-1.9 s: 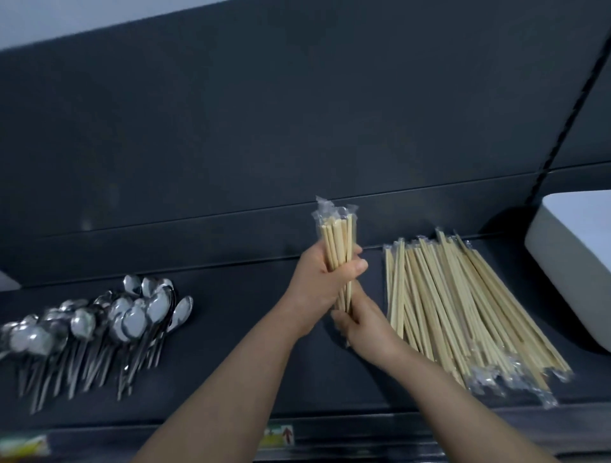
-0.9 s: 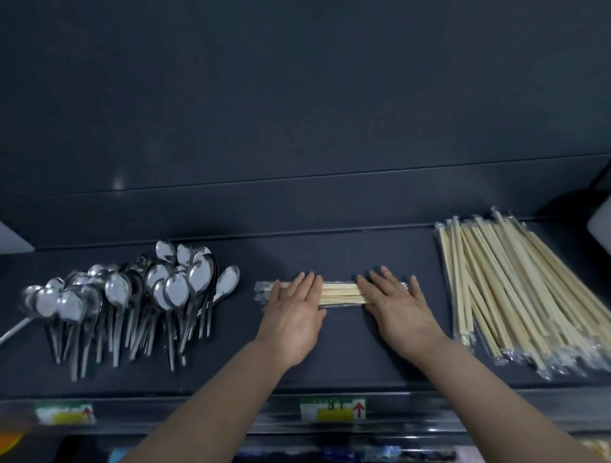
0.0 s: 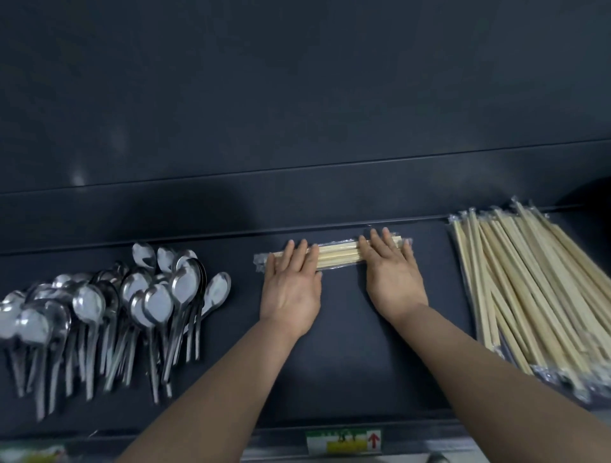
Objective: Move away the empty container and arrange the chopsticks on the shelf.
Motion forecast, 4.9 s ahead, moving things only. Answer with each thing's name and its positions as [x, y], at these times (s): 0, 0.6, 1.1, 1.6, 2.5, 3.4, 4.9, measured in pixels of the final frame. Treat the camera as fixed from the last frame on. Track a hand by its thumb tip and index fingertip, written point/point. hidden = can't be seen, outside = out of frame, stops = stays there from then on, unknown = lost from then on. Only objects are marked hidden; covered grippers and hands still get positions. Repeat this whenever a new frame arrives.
bundle of wrapped chopsticks: [334, 254] [335, 248] [333, 244] stops
bundle of wrapped chopsticks: hidden hidden hidden hidden [463, 264] [464, 247] [356, 303]
left hand: [314, 267]/[311, 237] [330, 269]/[311, 234] [338, 260]/[332, 231] [499, 266]/[467, 268] [500, 240]/[485, 247] [543, 245]/[516, 232] [329, 321]/[336, 286]
right hand: [376, 259]/[364, 228] [366, 268]/[368, 239] [388, 272]/[375, 248] [558, 278]/[545, 250] [571, 267]/[554, 235] [445, 301]/[440, 259] [391, 312]/[374, 277]

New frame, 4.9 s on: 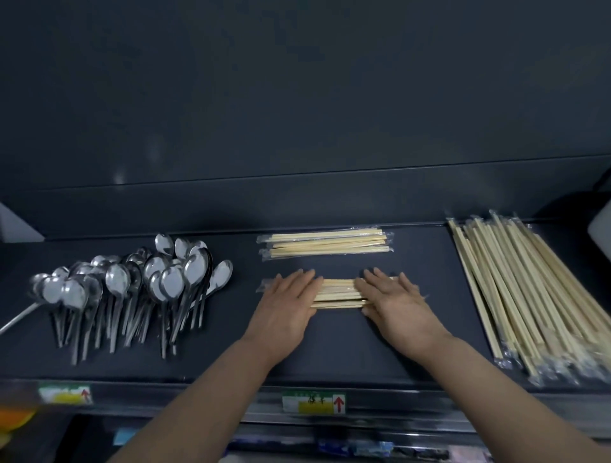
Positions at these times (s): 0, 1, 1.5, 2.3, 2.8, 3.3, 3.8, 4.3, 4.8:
bundle of wrapped chopsticks: [339, 293] [329, 265] [328, 260] stops
bundle of wrapped chopsticks: hidden hidden hidden hidden [489, 274] [563, 245] [549, 250] [429, 223] [354, 246]
left hand: [312, 304]/[320, 275] [325, 292]/[313, 250] [329, 293]/[318, 251] [500, 265]/[476, 275] [502, 257]/[500, 263] [504, 253]/[484, 264] [517, 239]/[514, 243] [469, 201]/[474, 199] [354, 213]/[339, 208]
right hand: [365, 300]/[353, 270] [352, 280]/[358, 245] [367, 266]/[359, 238] [549, 294]/[537, 275] [564, 279]/[541, 271] [570, 249]/[555, 247] [556, 254]/[549, 255] [420, 274]/[414, 253] [397, 283]/[389, 277]

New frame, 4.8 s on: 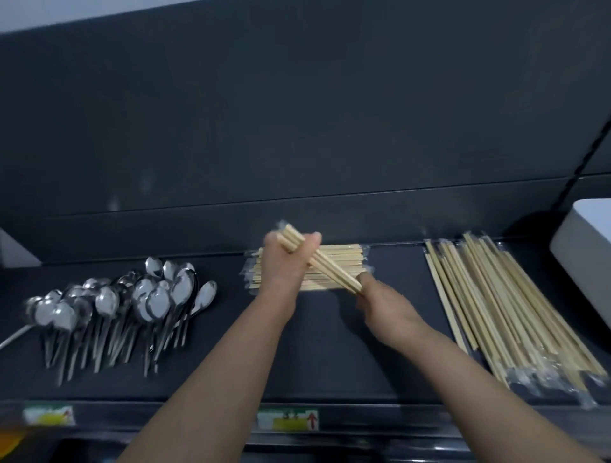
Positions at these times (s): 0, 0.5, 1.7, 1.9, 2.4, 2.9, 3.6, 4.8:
bundle of wrapped chopsticks: [327, 265] [313, 318] [311, 291] stops
bundle of wrapped chopsticks: hidden hidden hidden hidden hidden [453, 248] [501, 278] [438, 241]
left hand: [321, 235]/[308, 231] [292, 325]/[287, 293] [306, 298]/[312, 279] [355, 293]/[364, 277] [492, 285]/[466, 291] [483, 236]/[475, 244] [484, 284]/[468, 287] [483, 227]/[477, 220]
right hand: [367, 300]/[359, 295] [321, 330]/[329, 289] [355, 301]/[358, 272] [416, 305]/[408, 282] [509, 308]/[497, 297] [480, 275]/[474, 254] [515, 289]/[512, 288] [433, 272]/[430, 255]

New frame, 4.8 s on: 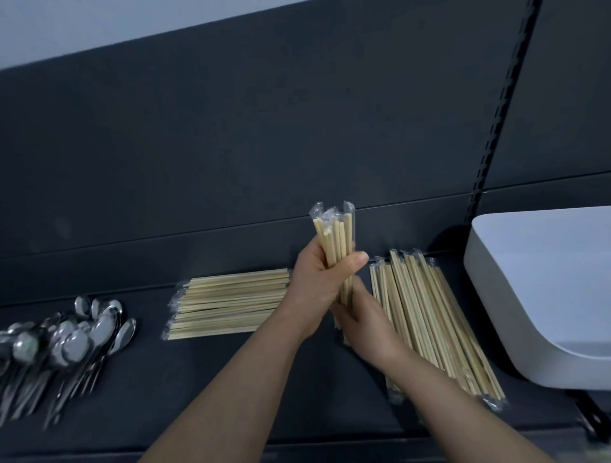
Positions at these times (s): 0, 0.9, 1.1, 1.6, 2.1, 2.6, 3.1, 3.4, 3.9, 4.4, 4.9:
bundle of wrapped chopsticks: [339, 267] [225, 351] [212, 352] [214, 351] [217, 343] [223, 348] stops
bundle of wrapped chopsticks: hidden hidden hidden hidden hidden hidden hidden [403, 324] [392, 266] [433, 298] [410, 292]
left hand: [361, 256]/[355, 249] [166, 351]/[175, 338] [189, 361]/[192, 330] [189, 361]/[195, 330] [184, 353]/[200, 316] [287, 329]/[303, 314] [414, 305]/[388, 321] [399, 305]/[391, 311] [401, 257]/[406, 261] [383, 317]/[356, 296] [351, 310]/[350, 315]
right hand: [328, 301]/[329, 283] [235, 354]/[228, 325] [223, 363]/[226, 324] [244, 349]/[238, 317] [240, 343]/[237, 312] [358, 363]/[345, 333] [436, 354]/[417, 324] [436, 343]/[421, 317] [387, 303]/[387, 302] [434, 309]/[434, 311] [406, 298]/[412, 288]

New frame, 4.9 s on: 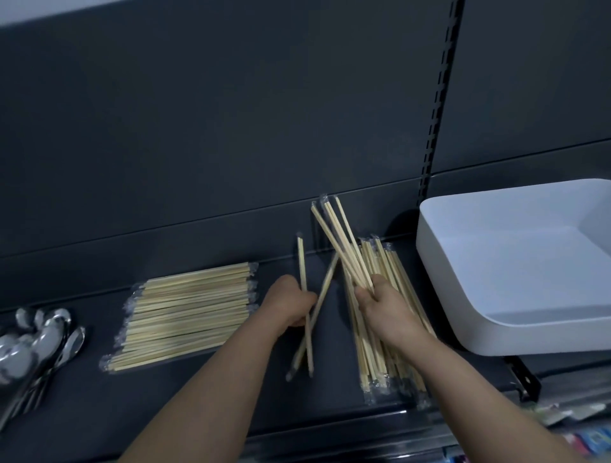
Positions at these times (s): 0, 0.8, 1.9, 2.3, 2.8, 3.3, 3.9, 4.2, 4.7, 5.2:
bundle of wrapped chopsticks: [363, 277] [337, 259] [278, 286] [198, 346] [169, 378] [181, 364] [173, 367] stops
left hand: [309, 298]/[308, 304] [339, 263]/[339, 266] [298, 252]/[283, 259] [169, 330]/[153, 327] [129, 378]/[113, 334] [148, 370]/[140, 335] [171, 355]/[185, 336] [253, 328]/[266, 315] [375, 291]/[352, 301] [352, 271]/[357, 272]
right hand: [358, 283]/[366, 273] [341, 287]/[341, 278] [288, 339]/[282, 321] [243, 362]/[225, 339] [169, 389]/[176, 349] [206, 358]/[217, 319] [229, 350]/[225, 331] [322, 337]/[316, 313] [399, 336]/[377, 300] [348, 296]/[358, 269]

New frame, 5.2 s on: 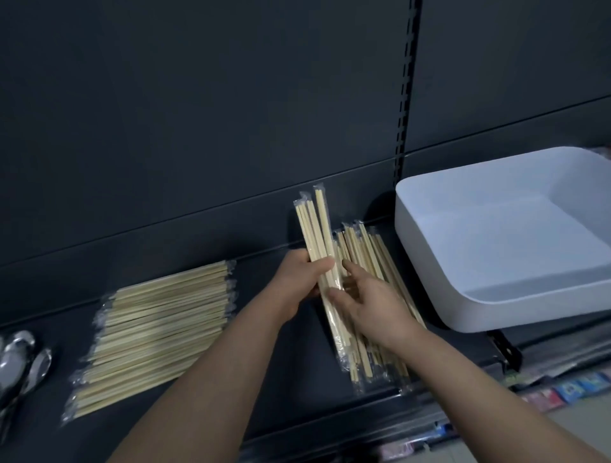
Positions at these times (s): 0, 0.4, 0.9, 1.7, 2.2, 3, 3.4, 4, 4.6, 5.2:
bundle of wrapped chopsticks: [327, 272] [370, 243] [357, 260] [296, 250] [292, 254] [140, 404] [142, 408] [146, 394] [150, 394] [139, 406]
left hand: [332, 260]/[338, 261] [345, 276]/[328, 296] [326, 299]/[316, 297] [318, 237]/[309, 222] [308, 244]/[300, 231] [91, 407]/[68, 388] [117, 419]/[97, 376] [109, 405]/[108, 366] [115, 419]/[130, 392] [120, 418]/[111, 367]
right hand: [329, 287]/[338, 258] [369, 260]/[370, 261] [355, 275]/[358, 273] [286, 297]/[290, 280] [284, 306]/[286, 287] [167, 405]/[156, 361] [156, 409]/[179, 346] [162, 388]/[179, 346] [179, 405]/[176, 382] [158, 406]/[164, 364]

